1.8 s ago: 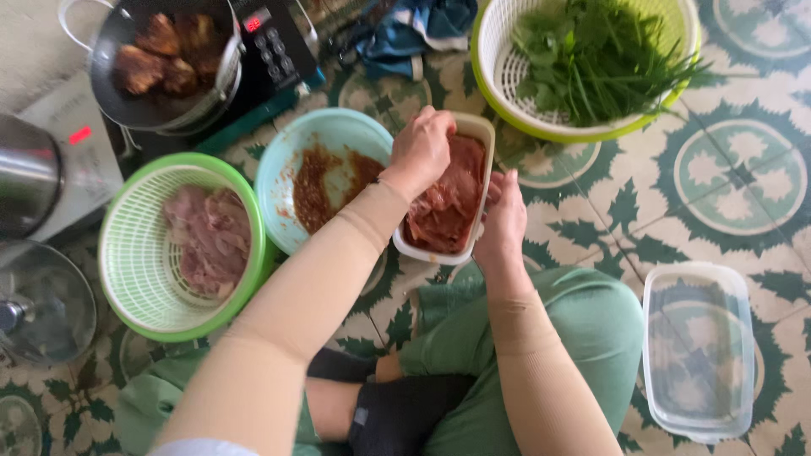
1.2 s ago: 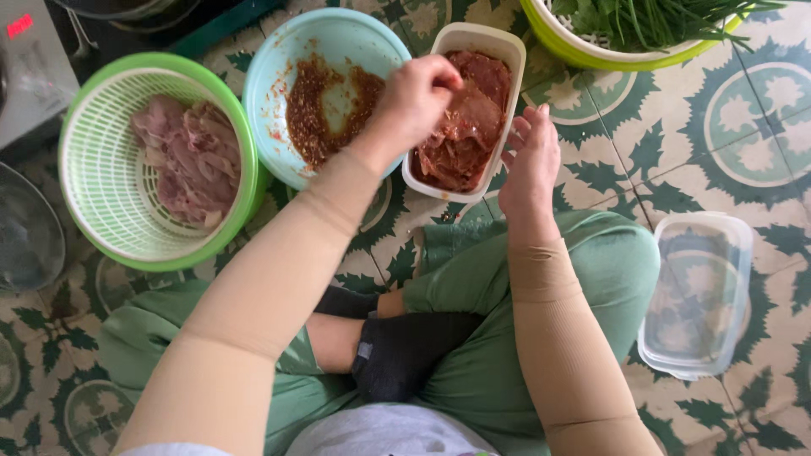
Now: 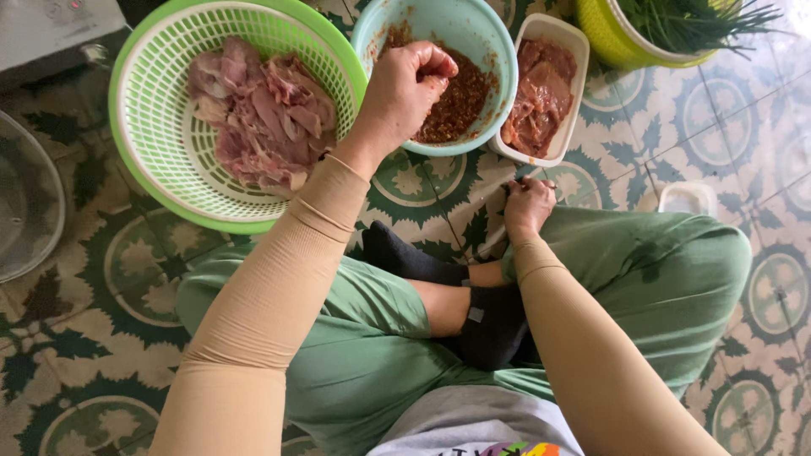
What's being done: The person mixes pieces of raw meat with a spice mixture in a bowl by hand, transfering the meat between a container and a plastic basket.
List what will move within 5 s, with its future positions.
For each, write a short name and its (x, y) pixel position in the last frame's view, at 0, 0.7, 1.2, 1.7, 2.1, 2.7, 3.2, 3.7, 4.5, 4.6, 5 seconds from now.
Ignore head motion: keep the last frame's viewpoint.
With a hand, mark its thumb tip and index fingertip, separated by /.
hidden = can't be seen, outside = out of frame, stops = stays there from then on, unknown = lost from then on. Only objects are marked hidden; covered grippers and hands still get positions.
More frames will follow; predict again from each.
light blue plastic bowl: (435, 73) (435, 73) (435, 73) (435, 73) (435, 73) (420, 62) (431, 59) (428, 53) (422, 61) stops
raw meat slice: hidden hidden hidden (264, 122) (232, 88) (432, 60) (423, 35) (413, 107) (397, 71) (400, 68) (396, 63)
left hand: (448, 77)/(454, 75) (340, 36)/(345, 32) (253, 88)/(258, 89) (282, 121)/(268, 122) (236, 78)/(235, 71) (438, 54)/(439, 52) (425, 22)/(431, 22) (403, 102)/(414, 93) (379, 59)/(385, 51) (385, 67)/(389, 57) (409, 42)/(398, 50)
right hand: (514, 186)/(524, 183) outside (483, 130)/(464, 115) (471, 107)/(470, 80) (489, 122)/(486, 103) (453, 137)/(438, 139) (451, 137)/(437, 136) (457, 128)/(447, 120) (452, 130)/(441, 139) stops

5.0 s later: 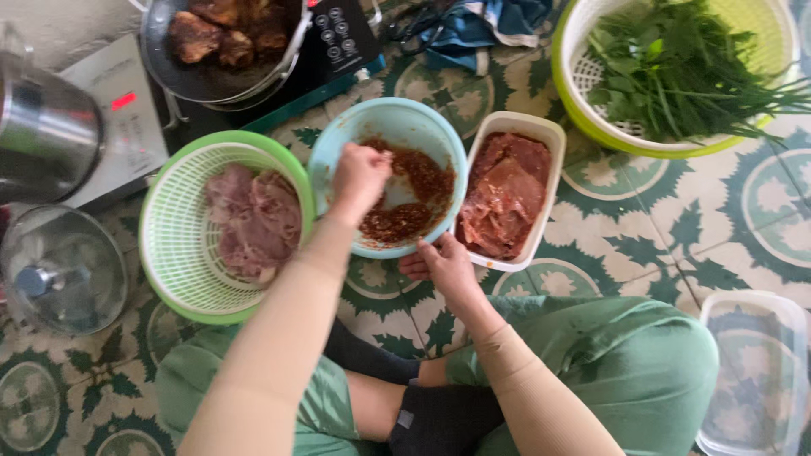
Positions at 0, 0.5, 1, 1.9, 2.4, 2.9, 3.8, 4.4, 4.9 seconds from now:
light blue plastic bowl: (388, 177) (392, 175) (397, 176) (386, 179) (373, 188) (381, 181) (391, 174) stops
raw meat slice: (381, 171) (378, 163) (418, 132) (510, 191) (504, 179) stops
raw meat slice: hidden hidden hidden hidden (253, 236) (235, 194) (424, 208) (414, 167) (388, 170)
left hand: (389, 154)/(381, 161) (358, 147)/(364, 145) (397, 95)/(415, 93) (514, 193)/(524, 185) (251, 232)/(233, 215) (224, 173)/(218, 161) (427, 212)/(426, 208) (383, 128)/(388, 126) (412, 187)/(412, 179)

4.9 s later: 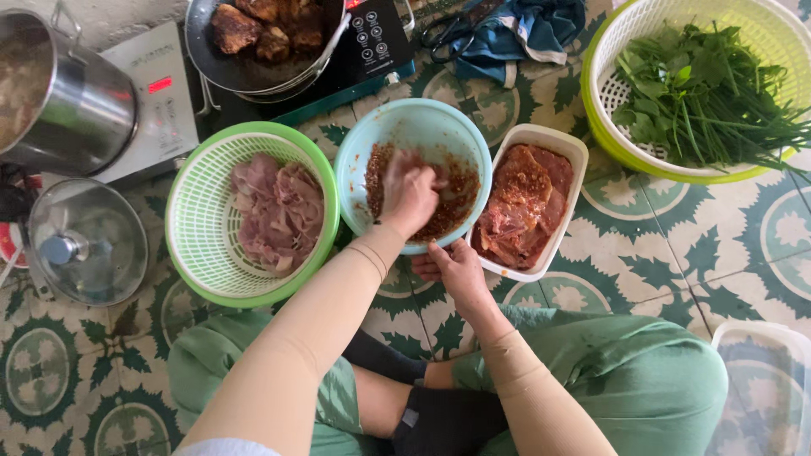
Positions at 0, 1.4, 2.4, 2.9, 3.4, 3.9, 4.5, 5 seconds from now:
raw meat slice: (405, 174) (431, 153) stops
raw meat slice: hidden (253, 252) (409, 210) (425, 192) (407, 193) (430, 201) (402, 178) (406, 181)
left hand: (428, 192)/(428, 184) (250, 243)/(243, 241) (407, 212)/(404, 197) (409, 184)/(422, 174) (394, 192)/(395, 162) (438, 199)/(438, 203) (378, 173)/(375, 161) (413, 208)/(418, 192)

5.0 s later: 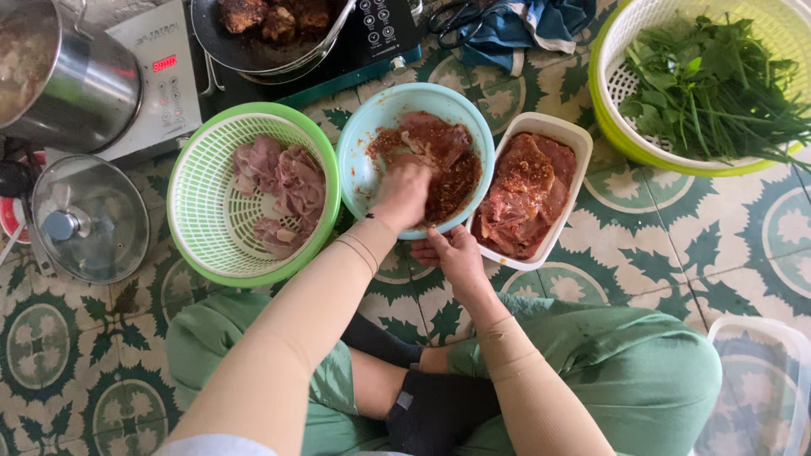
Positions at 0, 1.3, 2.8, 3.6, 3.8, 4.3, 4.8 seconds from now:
raw meat slice: (411, 167) (434, 143) stops
raw meat slice: hidden (259, 206) (411, 188) (447, 191) (425, 177) (411, 176) (398, 183)
left hand: (416, 194)/(422, 178) (272, 187)/(266, 203) (394, 186)/(409, 187) (438, 196)/(440, 191) (423, 171)/(430, 169) (409, 185)/(399, 150) (434, 190)/(429, 187)

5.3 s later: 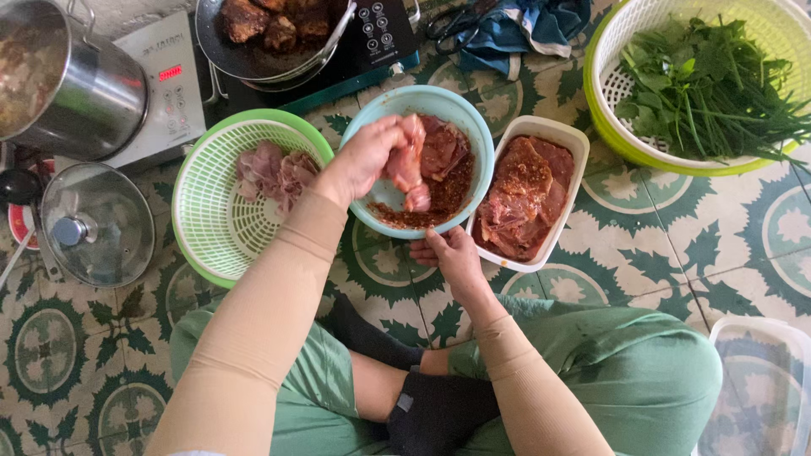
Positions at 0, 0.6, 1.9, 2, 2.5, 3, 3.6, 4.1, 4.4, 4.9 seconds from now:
raw meat slice: (407, 162) (423, 150) stops
raw meat slice: hidden hidden (295, 200) (292, 198) (300, 203) (377, 109) (407, 196) (413, 192) (443, 189) (406, 185)
left hand: (403, 139)/(415, 135) (395, 146)/(400, 137) (302, 184)/(290, 193) (298, 189)/(290, 194) (314, 209)/(313, 196) (386, 126)/(388, 106) (382, 191)/(378, 192) (437, 214)/(423, 185) (459, 183)/(465, 172) (383, 167)/(372, 151)

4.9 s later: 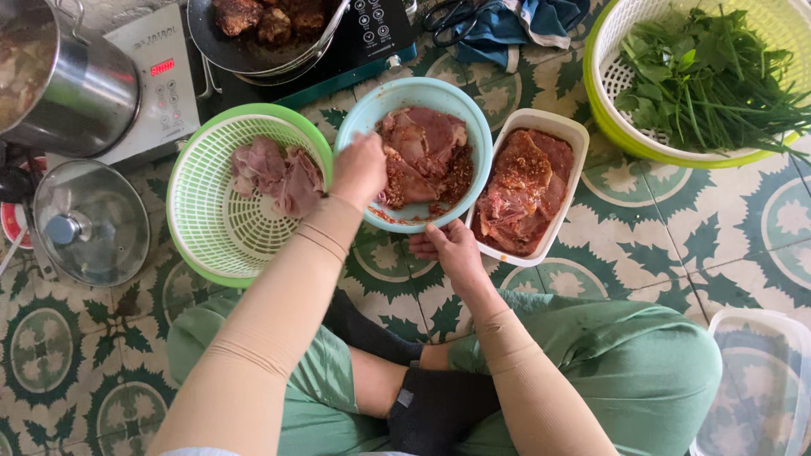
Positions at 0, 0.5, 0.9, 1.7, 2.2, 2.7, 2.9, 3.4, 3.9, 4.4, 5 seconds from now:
raw meat slice: (404, 179) (412, 175) (410, 192) (413, 132) (416, 136) (404, 136) (409, 140) (417, 141) (416, 144) (412, 144) (408, 154)
left hand: (381, 160)/(369, 143) (422, 185)/(429, 179) (400, 192)/(389, 181) (437, 143)/(441, 138) (413, 155)/(418, 152) (417, 144)/(372, 136) (421, 147)/(386, 137) (409, 156)/(397, 151) (388, 131)/(388, 123) (427, 139)/(388, 125) (284, 168)/(290, 172)

